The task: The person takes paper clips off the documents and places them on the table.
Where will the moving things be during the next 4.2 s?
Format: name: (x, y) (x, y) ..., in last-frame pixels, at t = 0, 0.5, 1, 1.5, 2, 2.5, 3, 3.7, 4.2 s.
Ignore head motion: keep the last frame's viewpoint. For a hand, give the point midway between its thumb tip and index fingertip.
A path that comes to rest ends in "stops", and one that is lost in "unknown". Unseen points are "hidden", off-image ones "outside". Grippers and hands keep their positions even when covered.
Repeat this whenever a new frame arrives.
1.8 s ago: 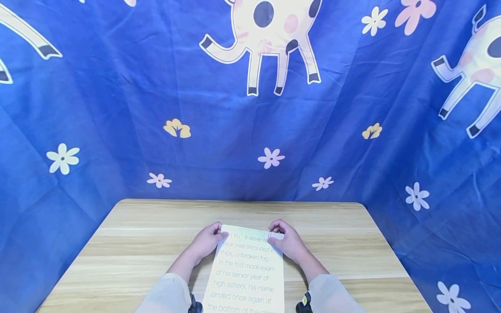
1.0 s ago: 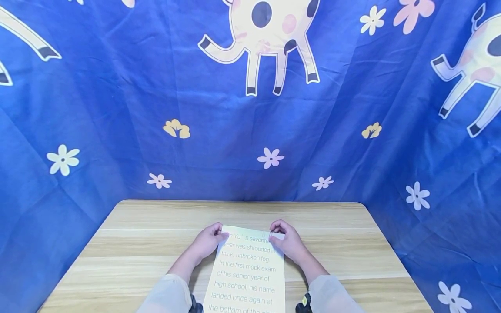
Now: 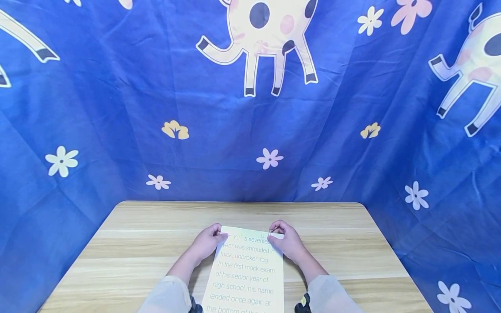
red paper clip: (269, 233) (269, 233) (270, 233) (269, 233) (269, 232) (270, 232) (271, 231) (278, 230) (286, 227)
right hand: (255, 236) (256, 235) (255, 235) (255, 236) (255, 236) (255, 235) (257, 234) (262, 231) (272, 229)

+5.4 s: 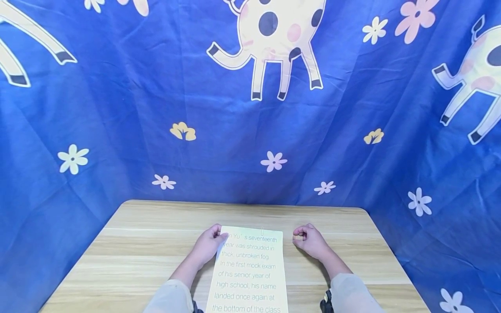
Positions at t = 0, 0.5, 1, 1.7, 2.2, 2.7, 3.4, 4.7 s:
right hand: (281, 241) (283, 235) (288, 229) (256, 227) (251, 231) (249, 234) stops

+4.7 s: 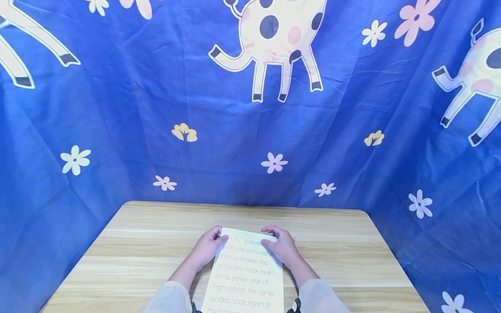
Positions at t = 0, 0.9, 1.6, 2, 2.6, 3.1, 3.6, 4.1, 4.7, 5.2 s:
pale green paper clip: (262, 235) (262, 235) (264, 234) (264, 233) (266, 231) (277, 225) (290, 224) (290, 235) stops
right hand: (248, 237) (248, 237) (249, 236) (250, 234) (252, 233) (264, 225) (276, 225) (275, 238) stops

